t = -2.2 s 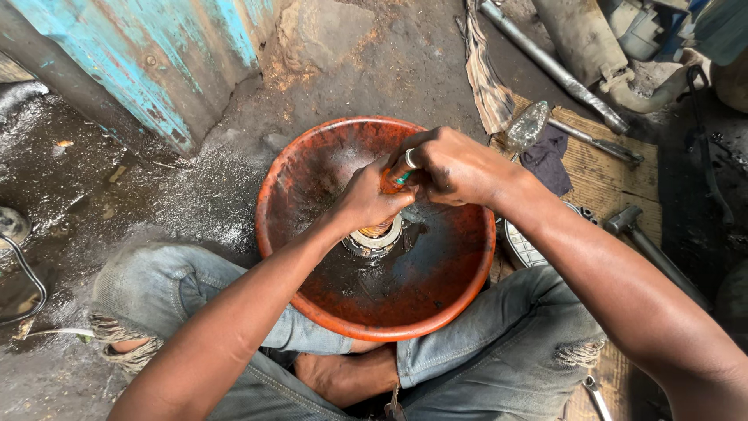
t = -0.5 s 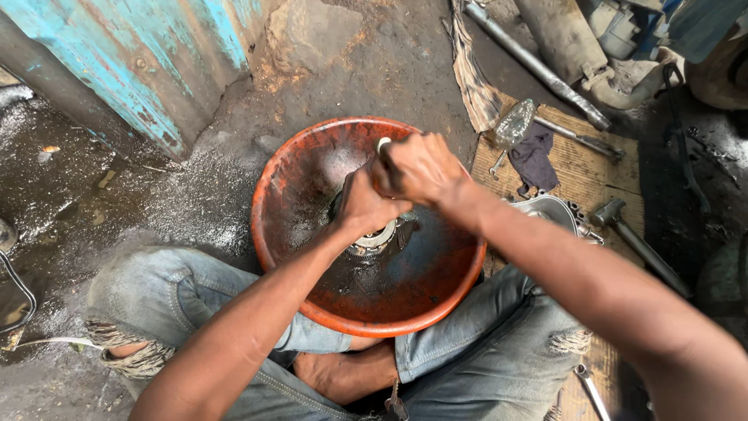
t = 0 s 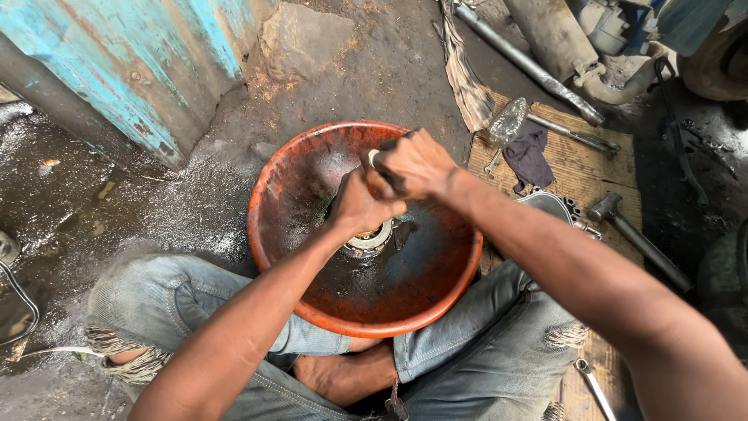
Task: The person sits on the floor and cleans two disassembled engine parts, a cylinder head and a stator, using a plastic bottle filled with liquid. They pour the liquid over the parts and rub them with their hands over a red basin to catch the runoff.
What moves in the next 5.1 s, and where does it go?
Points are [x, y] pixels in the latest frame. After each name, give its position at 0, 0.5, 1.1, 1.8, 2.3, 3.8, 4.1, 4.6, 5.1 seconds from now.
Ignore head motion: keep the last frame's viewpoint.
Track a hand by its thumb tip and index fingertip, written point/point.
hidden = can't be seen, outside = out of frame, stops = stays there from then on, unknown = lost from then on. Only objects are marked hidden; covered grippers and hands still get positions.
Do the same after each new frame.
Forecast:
plastic bottle of orange liquid: [379, 185] [378, 175] [463, 128] [461, 140] [467, 137] [470, 153] [471, 151] [474, 150] [474, 141]
round metal clutch assembly: [366, 235] [366, 235] [366, 235] [366, 235] [366, 235] [361, 224] [361, 224] [374, 225] [368, 209]
left hand: [402, 206]/[387, 200] [402, 184]/[388, 166] [373, 202]/[373, 191] [381, 182]/[388, 198] [355, 188]/[354, 184] [347, 223]/[328, 214] [347, 224]/[333, 210] [360, 227]/[341, 194] [359, 212]/[338, 185]
right hand: [380, 182]/[390, 170] [414, 149]/[402, 199] [456, 127]/[470, 116] [454, 147]/[468, 129] [459, 144]/[472, 128] [494, 137]/[480, 146] [496, 136]/[482, 146] [496, 135]/[486, 141] [472, 144]/[495, 128]

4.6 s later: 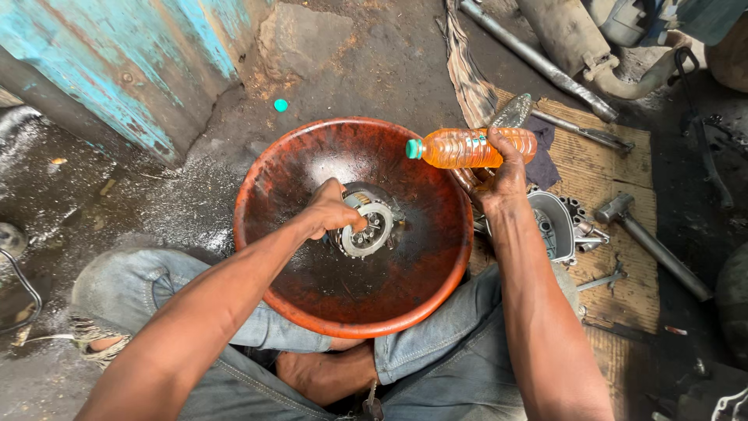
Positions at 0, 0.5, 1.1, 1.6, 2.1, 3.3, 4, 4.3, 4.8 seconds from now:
plastic bottle of orange liquid: [472, 147] [466, 138] [462, 134] [459, 143] [473, 135] [437, 143] [447, 139] [442, 144] [436, 146]
round metal clutch assembly: [363, 223] [352, 207] [356, 201] [353, 203] [351, 200] [347, 203] [332, 201] [317, 194] [307, 187]
left hand: [356, 226]/[339, 194] [353, 211]/[333, 185] [362, 217]/[342, 177] [361, 214]/[339, 177] [357, 218]/[337, 179] [343, 176]/[346, 179] [313, 181]/[325, 195] [295, 182]/[321, 193] [286, 190]/[324, 190]
right hand: [492, 131]/[485, 138] [461, 141]/[488, 124] [453, 145]/[479, 114] [451, 151]/[485, 113] [463, 143]/[496, 114] [422, 154]/[462, 111] [434, 155]/[470, 109] [430, 150]/[465, 110] [432, 149]/[473, 111]

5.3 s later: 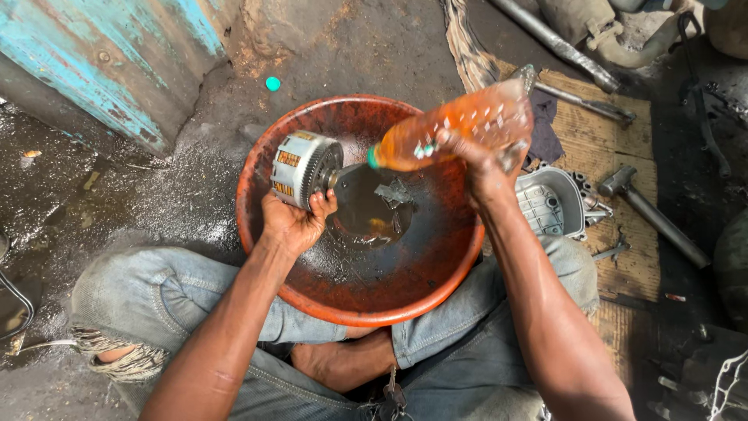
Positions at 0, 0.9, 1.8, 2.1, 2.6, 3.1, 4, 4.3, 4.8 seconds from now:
plastic bottle of orange liquid: [453, 127] [467, 122] [432, 141] [425, 138] [453, 123] [462, 128] [460, 135] [458, 124] [462, 121]
round metal clutch assembly: [306, 170] [318, 177] [320, 185] [318, 182] [324, 188] [332, 190] stops
left hand: [288, 179]/[323, 176] [291, 178]/[312, 175] [295, 186]/[330, 192] [297, 187]/[330, 190] [301, 188]/[327, 191] [304, 187]/[327, 186] [316, 192]/[328, 185] [313, 189]/[327, 185] [308, 186]/[330, 188]
right hand: [444, 138]/[474, 108] [455, 136]/[483, 102] [413, 156]/[442, 118] [407, 160]/[436, 120] [443, 132]/[473, 103] [461, 127]/[490, 96] [458, 136]/[487, 101] [450, 133]/[478, 105] [448, 132]/[478, 104]

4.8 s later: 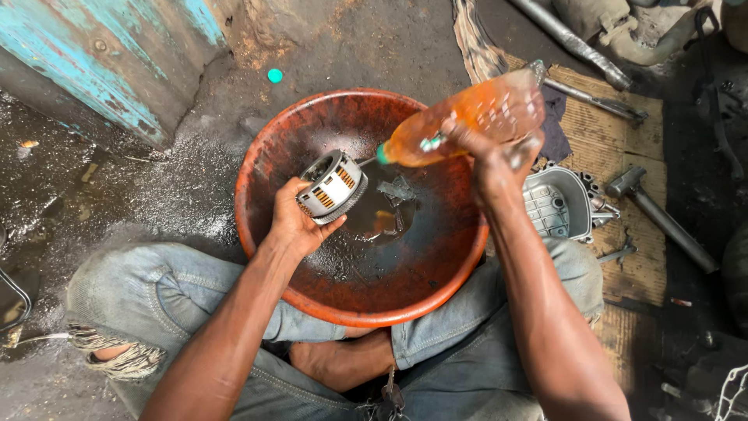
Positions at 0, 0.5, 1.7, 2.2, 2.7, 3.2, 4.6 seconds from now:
plastic bottle of orange liquid: [465, 119] [479, 123] [445, 138] [431, 143] [430, 141] [420, 149] [439, 145]
round metal clutch assembly: [332, 187] [334, 197] [347, 217] [345, 216] [334, 200] [334, 200] [341, 186]
left hand: [306, 182]/[328, 185] [314, 190]/[329, 182] [333, 189]/[346, 204] [337, 195]/[338, 208] [337, 198]/[314, 183] [341, 201]/[314, 178] [327, 194]/[317, 163]
right hand: [451, 131]/[483, 103] [469, 131]/[498, 99] [425, 145]/[457, 115] [405, 159]/[436, 123] [406, 163]/[435, 127] [401, 169]/[433, 125] [426, 148]/[457, 106]

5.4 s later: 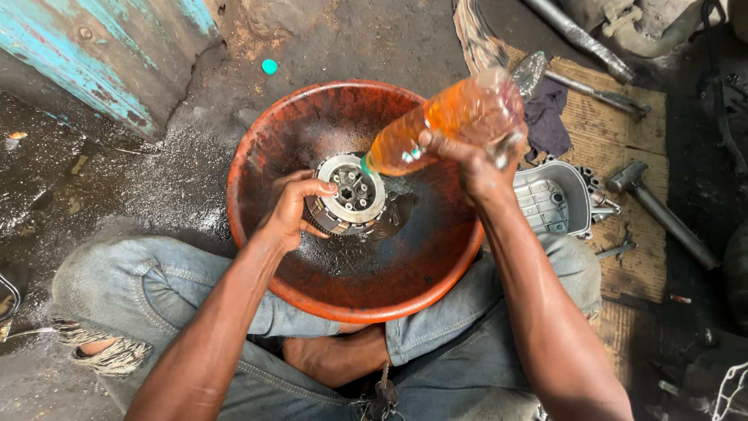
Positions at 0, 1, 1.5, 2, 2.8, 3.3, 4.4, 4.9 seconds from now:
plastic bottle of orange liquid: [444, 125] [442, 129] [458, 108] [471, 112] [468, 120] [475, 117] [479, 104] [473, 110]
round metal clutch assembly: [347, 193] [342, 193] [328, 170] [336, 163] [342, 176] [340, 169] [325, 158] [337, 179]
left hand: [328, 186]/[333, 182] [331, 192]/[324, 169] [336, 170]/[312, 153] [341, 166]/[318, 131] [328, 196]/[317, 148] [328, 199]/[317, 144] [320, 180]/[296, 123] [323, 207]/[316, 145]
right hand: [428, 138]/[460, 102] [416, 146]/[440, 112] [435, 123]/[464, 97] [450, 120]/[495, 92] [453, 130]/[490, 87] [458, 123]/[497, 86] [459, 116]/[494, 88] [457, 123]/[487, 87]

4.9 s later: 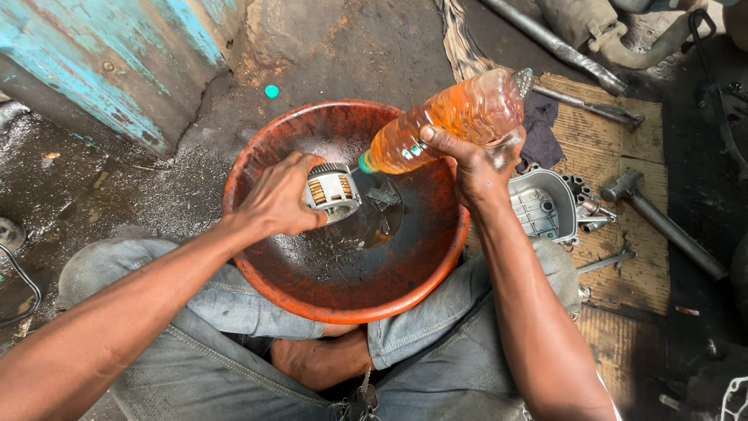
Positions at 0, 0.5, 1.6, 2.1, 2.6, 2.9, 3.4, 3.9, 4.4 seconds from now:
plastic bottle of orange liquid: [444, 123] [454, 123] [434, 131] [444, 113] [448, 116] [451, 116] [446, 127] [477, 114] [480, 132]
round metal clutch assembly: [332, 192] [321, 193] [314, 170] [342, 192] [355, 189] [355, 190] [350, 192] [334, 186] [328, 178]
left hand: [319, 217]/[313, 162] [313, 212]/[309, 164] [312, 160]/[304, 166] [342, 203]/[320, 167] [347, 215]/[332, 161] [345, 216]/[333, 171] [353, 209]/[335, 166] [326, 170]/[322, 176] [331, 169]/[318, 160]
right hand: [428, 135]/[456, 102] [445, 127]/[471, 98] [423, 134]/[461, 101] [430, 117]/[462, 87] [431, 129]/[458, 102] [434, 136]/[466, 96] [430, 137]/[466, 96] [493, 97]/[489, 93] [499, 109]/[475, 113]

